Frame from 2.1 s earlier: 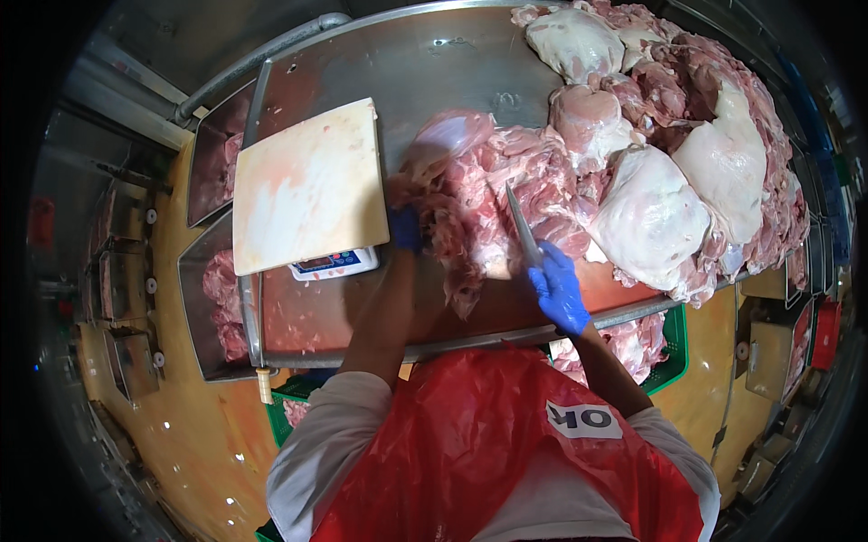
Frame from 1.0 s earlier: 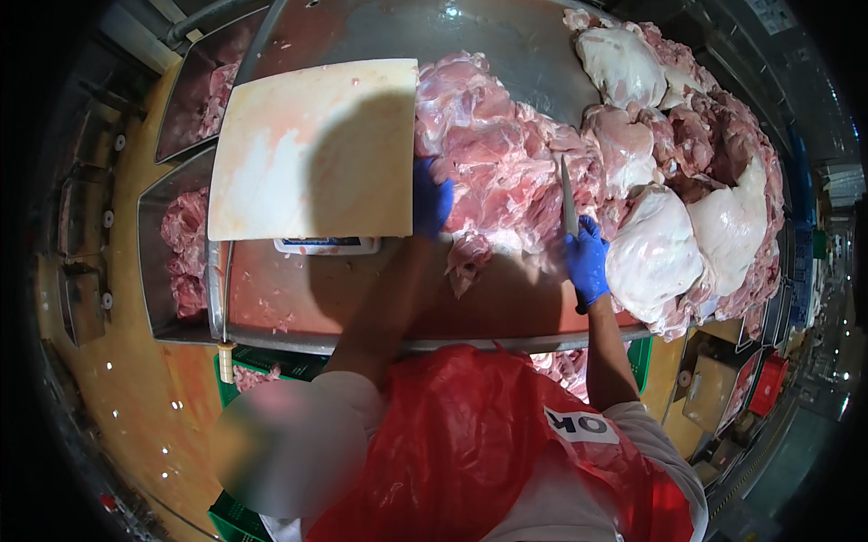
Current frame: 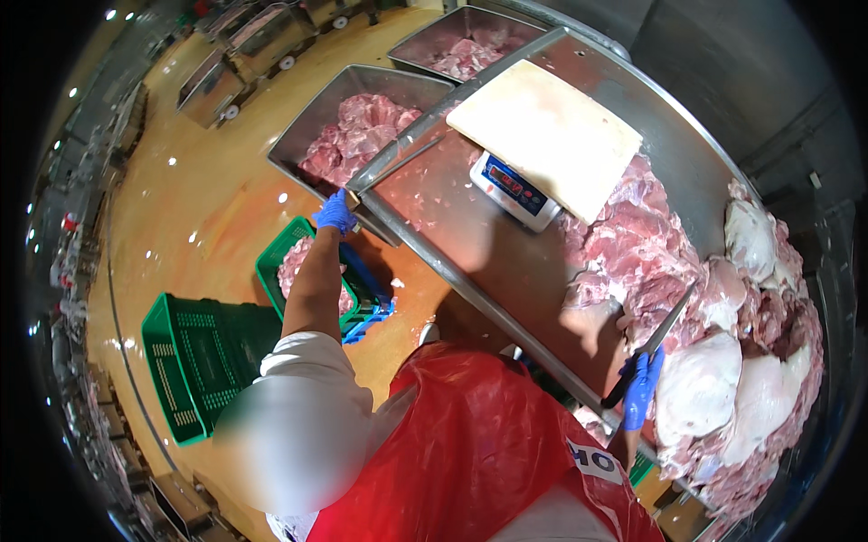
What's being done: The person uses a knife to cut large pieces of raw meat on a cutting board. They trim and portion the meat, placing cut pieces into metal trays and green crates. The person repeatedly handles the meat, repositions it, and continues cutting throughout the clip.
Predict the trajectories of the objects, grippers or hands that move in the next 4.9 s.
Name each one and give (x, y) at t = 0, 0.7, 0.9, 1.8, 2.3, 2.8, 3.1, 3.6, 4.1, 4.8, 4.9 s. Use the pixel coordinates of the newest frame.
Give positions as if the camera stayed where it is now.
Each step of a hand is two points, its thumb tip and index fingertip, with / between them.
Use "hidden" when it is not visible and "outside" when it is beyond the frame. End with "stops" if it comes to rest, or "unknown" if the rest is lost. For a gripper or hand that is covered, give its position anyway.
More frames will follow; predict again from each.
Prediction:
butcher knife: (663, 329) (570, 289) (568, 278) (637, 427) (658, 373) (634, 406) (663, 364) (675, 388) (628, 352) (497, 282) (482, 307)
honing steel with cream handle: (388, 172) (389, 251) (408, 212) (426, 172) (426, 172) (426, 172) (426, 172) (423, 174) (441, 192) (549, 293) (561, 295)
left hand: (347, 216)/(340, 191) (369, 304)/(367, 309) (388, 261)/(382, 258) (614, 193)/(608, 159) (656, 152)/(640, 133) (585, 109)/(566, 86) (662, 261)/(667, 259) (399, 215)/(381, 194) (431, 238)/(431, 243) (468, 360)/(454, 362) (465, 368)/(451, 366)
right hand: (646, 353)/(656, 341) (552, 330)/(573, 308) (548, 328)/(570, 305) (604, 445)/(623, 438) (625, 389)/(645, 384) (601, 412)/(619, 411) (625, 384)/(646, 381) (632, 408)/(652, 402) (600, 383)/(619, 367) (518, 339)/(525, 314) (531, 333)/(535, 308)

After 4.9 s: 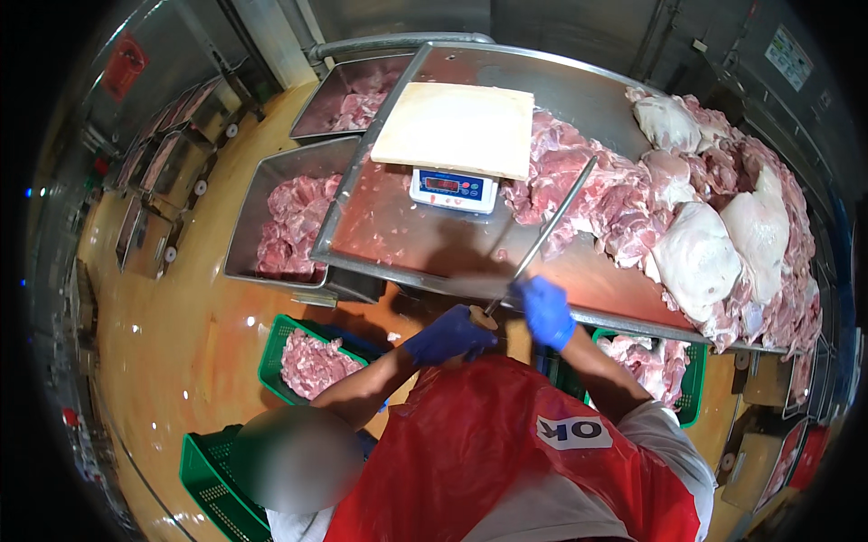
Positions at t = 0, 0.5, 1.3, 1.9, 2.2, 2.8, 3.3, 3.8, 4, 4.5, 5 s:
butcher knife: (481, 287) (658, 254) (575, 282) (697, 298) (560, 332) (651, 290) (659, 288) (560, 268) (521, 286) (710, 273) (721, 153)
honing steel with cream handle: (540, 241) (551, 244) (579, 248) (630, 271) (647, 241) (655, 228) (673, 229) (572, 227) (620, 265) (544, 247) (440, 216)
left hand: (494, 339)/(481, 345) (489, 339)/(472, 342) (477, 244)/(473, 243) (518, 250)/(510, 248) (515, 236)/(507, 233) (523, 215)/(515, 213) (535, 217)/(527, 214) (486, 299)/(480, 301) (499, 336)/(494, 336) (480, 290)/(472, 283) (405, 240)/(393, 228)
right hand: (533, 288)/(525, 265) (619, 275)/(624, 263) (595, 307)/(596, 303) (682, 317)/(683, 313) (582, 343)/(585, 340) (648, 330)/(649, 329) (652, 319)/(655, 314) (565, 318)/(564, 297) (568, 303)/(565, 284) (655, 251)/(655, 250) (606, 204)/(602, 202)

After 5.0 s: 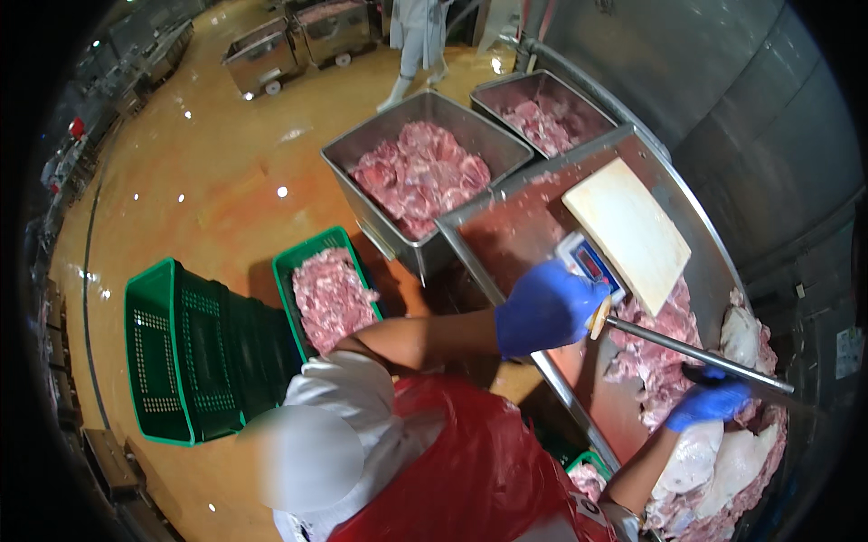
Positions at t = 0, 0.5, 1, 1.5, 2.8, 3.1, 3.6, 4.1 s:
butcher knife: (773, 394) (602, 424) (633, 460) (648, 351) (616, 420) (606, 345) (615, 321) (631, 338)
honing steel with cream handle: (671, 344) (460, 274) (514, 234) (541, 246) stops
small cut piece of raw meat: hidden hidden hidden (615, 354) (611, 359) (614, 355) (627, 359) (651, 366)
left hand: (586, 311)/(590, 298) (436, 308)/(426, 309) (487, 273)/(487, 255) (642, 320)/(634, 297) (611, 338)/(613, 326) (614, 337)/(616, 327) (623, 352)/(625, 344) (640, 367)/(651, 351)
right hand: (689, 374)/(686, 370) (584, 452)/(586, 448) (618, 474)/(611, 476) (640, 380)/(638, 378) (611, 436)/(615, 430) (604, 373)/(603, 373) (613, 357)/(613, 348) (622, 377)/(624, 363)

